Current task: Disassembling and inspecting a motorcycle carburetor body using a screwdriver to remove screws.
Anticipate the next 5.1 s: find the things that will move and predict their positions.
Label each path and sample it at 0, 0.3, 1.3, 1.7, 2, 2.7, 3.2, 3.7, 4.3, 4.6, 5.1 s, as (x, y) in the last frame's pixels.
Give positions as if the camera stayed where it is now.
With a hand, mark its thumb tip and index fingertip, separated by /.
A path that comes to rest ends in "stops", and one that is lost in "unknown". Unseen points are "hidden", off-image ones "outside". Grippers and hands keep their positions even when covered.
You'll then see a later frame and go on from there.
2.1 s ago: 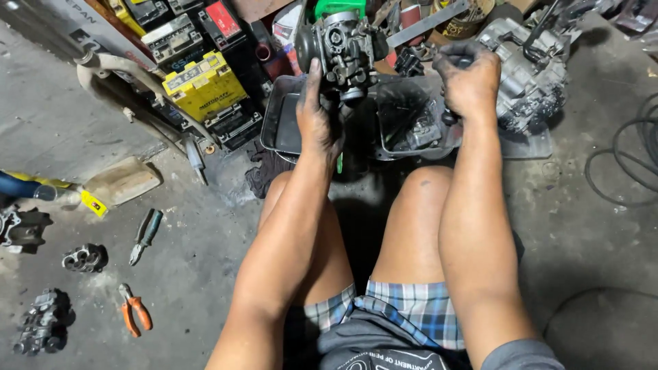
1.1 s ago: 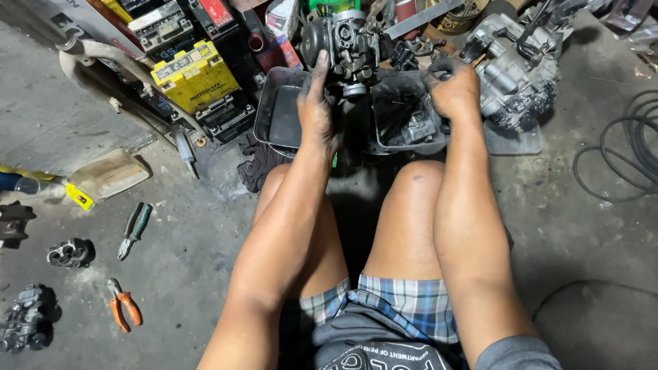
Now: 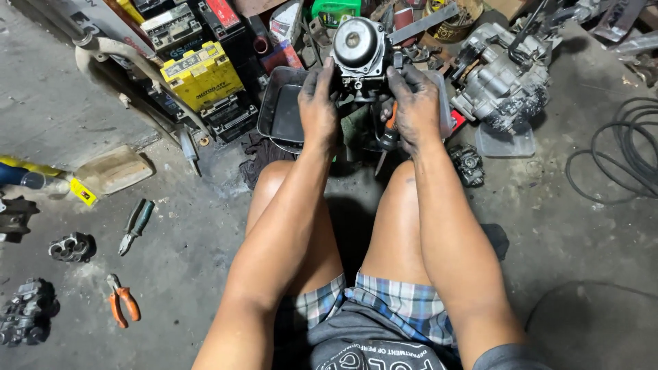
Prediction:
metal carburetor with round cap: (362, 58) (364, 55) (359, 56) (343, 75) (336, 79) (340, 77) (339, 80) (340, 80) (334, 73) (336, 76) (340, 82)
orange and black screwdriver: (390, 129) (390, 129) (374, 128) (380, 137) (390, 129) (433, 86) (431, 87) (430, 93) (458, 61) (429, 64) (442, 56)
steel screwdriver bit: (380, 163) (378, 162) (360, 159) (372, 166) (370, 166) (393, 87) (390, 88) (386, 97) (433, 22) (403, 27) (442, 7)
left hand: (323, 66)/(335, 64) (333, 64)/(333, 44) (335, 75)/(327, 61) (304, 57)/(329, 44) (301, 63)/(317, 48) (305, 64)/(329, 54) (316, 66)/(333, 61) (317, 66)/(333, 61) (306, 65)/(329, 55) (298, 64)/(331, 59) (295, 66)/(330, 55)
right hand: (390, 74)/(391, 70) (398, 70)/(404, 64) (388, 67)/(387, 65) (377, 84)/(379, 77) (398, 82)/(394, 72) (489, 67)/(481, 60) (490, 67)/(478, 71) (492, 64)/(480, 69) (501, 67)/(477, 63) (470, 68)/(454, 62) (474, 66)/(446, 49)

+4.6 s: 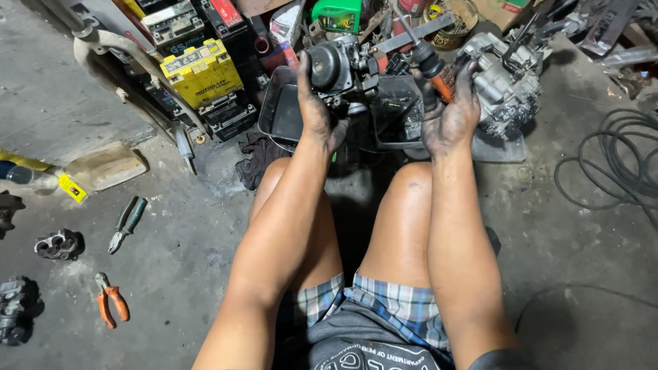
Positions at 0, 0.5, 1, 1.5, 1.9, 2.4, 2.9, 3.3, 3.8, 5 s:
metal carburetor with round cap: (339, 72) (343, 78) (334, 81) (329, 83) (329, 79) (338, 68) (356, 83) (358, 86) (353, 90) (343, 100)
orange and black screwdriver: (431, 65) (444, 57) (428, 80) (434, 86) (428, 90) (429, 88) (402, 88) (394, 92) (384, 95) (369, 105)
steel screwdriver bit: (406, 27) (447, 8) (449, 24) (457, 28) (450, 32) (448, 32) (397, 48) (389, 59) (377, 64) (357, 77)
left hand: (302, 58)/(335, 55) (299, 60)/(334, 51) (296, 60)/(333, 52) (290, 63)/(329, 55) (286, 63)/(327, 54) (300, 55)/(326, 49) (341, 64)/(347, 82) (354, 80)/(324, 93) (352, 95)/(321, 91) (345, 108)/(327, 101)
right hand: (471, 70)/(454, 64) (476, 67)/(448, 50) (440, 80)/(434, 59) (439, 78)/(422, 79) (432, 79)/(418, 79) (424, 80)/(421, 71) (379, 90)/(385, 88) (373, 98)/(383, 98) (364, 100)/(376, 101) (359, 113)/(371, 102)

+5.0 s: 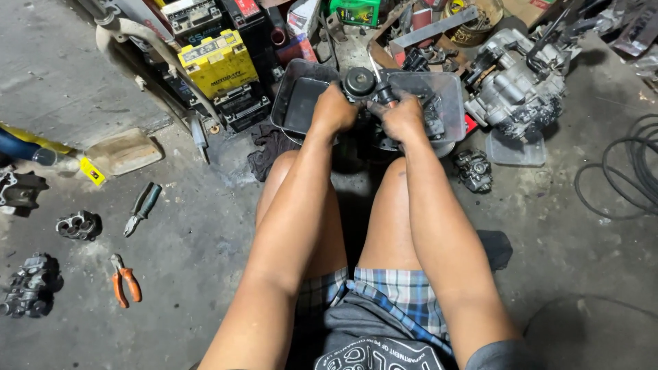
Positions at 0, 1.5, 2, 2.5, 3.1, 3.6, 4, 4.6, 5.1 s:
orange and black screwdriver: (386, 98) (399, 93) (386, 86) (372, 86) (361, 86) (355, 87) (356, 89) (388, 85) (386, 80)
steel screwdriver bit: (374, 69) (390, 58) (378, 52) (361, 50) (340, 47) (332, 46) (334, 48) (410, 42) (407, 50)
left hand: (361, 100)/(343, 92) (355, 106)/(334, 81) (361, 58)/(365, 46) (359, 59)/(365, 53) (340, 55)/(347, 53) (332, 56)/(340, 50) (331, 56)/(339, 52) (380, 68)/(375, 66) (387, 82)/(380, 94)
right hand: (374, 106)/(387, 95) (373, 102)/(395, 97) (381, 91)/(382, 81) (368, 95)/(373, 80) (357, 96)/(365, 81) (350, 99)/(357, 76) (352, 102)/(356, 75) (391, 73)/(397, 62) (415, 47)/(397, 56)

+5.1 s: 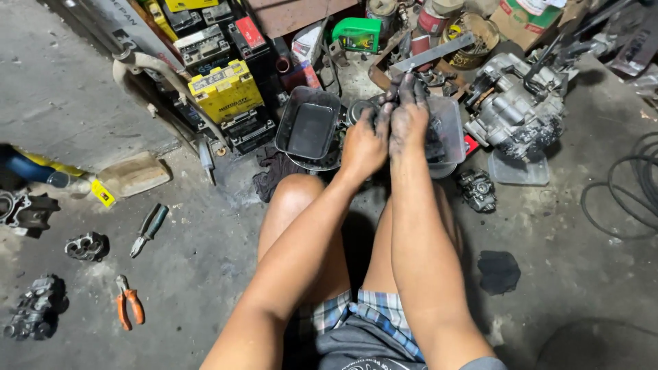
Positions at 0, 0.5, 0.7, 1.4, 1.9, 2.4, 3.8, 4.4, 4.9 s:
orange and black screwdriver: (387, 106) (391, 107) (401, 139) (352, 91) (337, 77) (344, 80) (348, 94) (366, 90) (420, 104)
steel screwdriver bit: (405, 78) (411, 77) (432, 105) (415, 77) (401, 87) (389, 96) (388, 101) (417, 91) (459, 65)
left hand: (387, 108)/(381, 118) (387, 115)/(381, 122) (405, 135)/(395, 140) (355, 93)/(341, 95) (323, 75)/(327, 74) (338, 77)/(333, 69) (344, 79)/(323, 76) (353, 79)/(332, 81) (328, 81)/(328, 85)
right hand: (412, 75)/(396, 84) (390, 91)/(399, 86) (469, 55)/(450, 63) (421, 89)/(423, 76) (410, 96)/(414, 88) (399, 105)/(404, 97) (398, 99)/(396, 110) (392, 89)/(398, 116) (433, 85)/(428, 78)

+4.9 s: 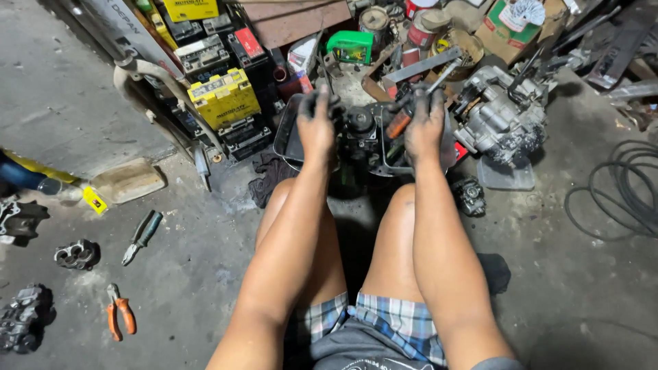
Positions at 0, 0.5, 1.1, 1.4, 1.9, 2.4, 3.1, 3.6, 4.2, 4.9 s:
metal carburetor with round cap: (360, 129) (359, 129) (355, 124) (352, 122) (354, 123) (370, 116) (379, 112) (370, 112) stops
orange and black screwdriver: (408, 112) (375, 130) (372, 124) (366, 126) (370, 123) (390, 117) (407, 113) (402, 117) (387, 123) (387, 119)
steel screwdriver bit: (444, 75) (359, 115) (357, 109) (353, 110) (358, 104) (378, 89) (407, 86) (400, 90) hidden hidden
left hand: (319, 89)/(319, 93) (316, 91)/(315, 96) (318, 90)/(317, 95) (320, 90)/(318, 96) (316, 89)/(315, 94) (350, 93)/(330, 99) (358, 98)/(345, 103) (346, 95)/(340, 110) (350, 96)/(338, 103) (342, 92)/(339, 106)
right hand: (420, 93)/(416, 87) (344, 151)/(370, 119) (353, 149)/(371, 115) (354, 143)/(367, 119) (349, 141)/(374, 112) (362, 134)/(385, 101) (369, 120)/(397, 96) (358, 120)/(379, 91) (356, 140)/(374, 99) (352, 138)/(382, 87)

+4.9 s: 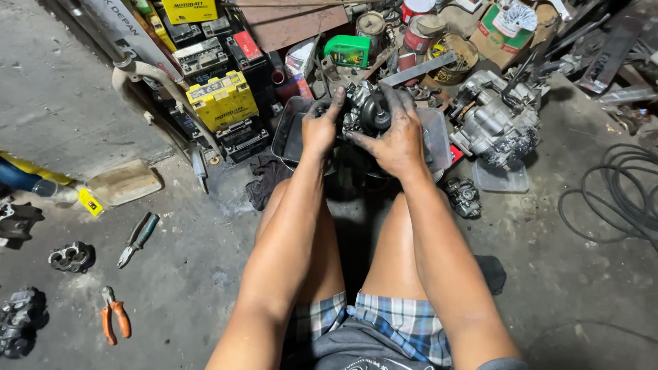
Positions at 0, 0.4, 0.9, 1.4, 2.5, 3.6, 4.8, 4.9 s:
metal carburetor with round cap: (364, 110) (363, 110) (360, 110) (355, 118) (341, 99) (336, 95) (342, 100) (345, 101)
orange and black screwdriver: (383, 119) (382, 122) (385, 126) (379, 132) (400, 143) (406, 133) (409, 146) (413, 147)
steel screwdriver bit: hidden (367, 98) (372, 110) (365, 118) (392, 103) (375, 104) (381, 116) (385, 118)
left hand: (340, 93)/(336, 106) (338, 96)/(336, 111) (360, 116)/(338, 104) (372, 136)/(347, 88) (357, 119)/(323, 82) (353, 117)/(311, 75) (349, 129)/(323, 74) (352, 131)/(316, 77)
right hand: (349, 137)/(379, 87) (352, 138)/(379, 89) (359, 146)/(378, 91) (362, 156)/(368, 97) (396, 132)/(395, 120) (398, 135)/(404, 124) (417, 134)/(411, 130) (417, 134)/(411, 134)

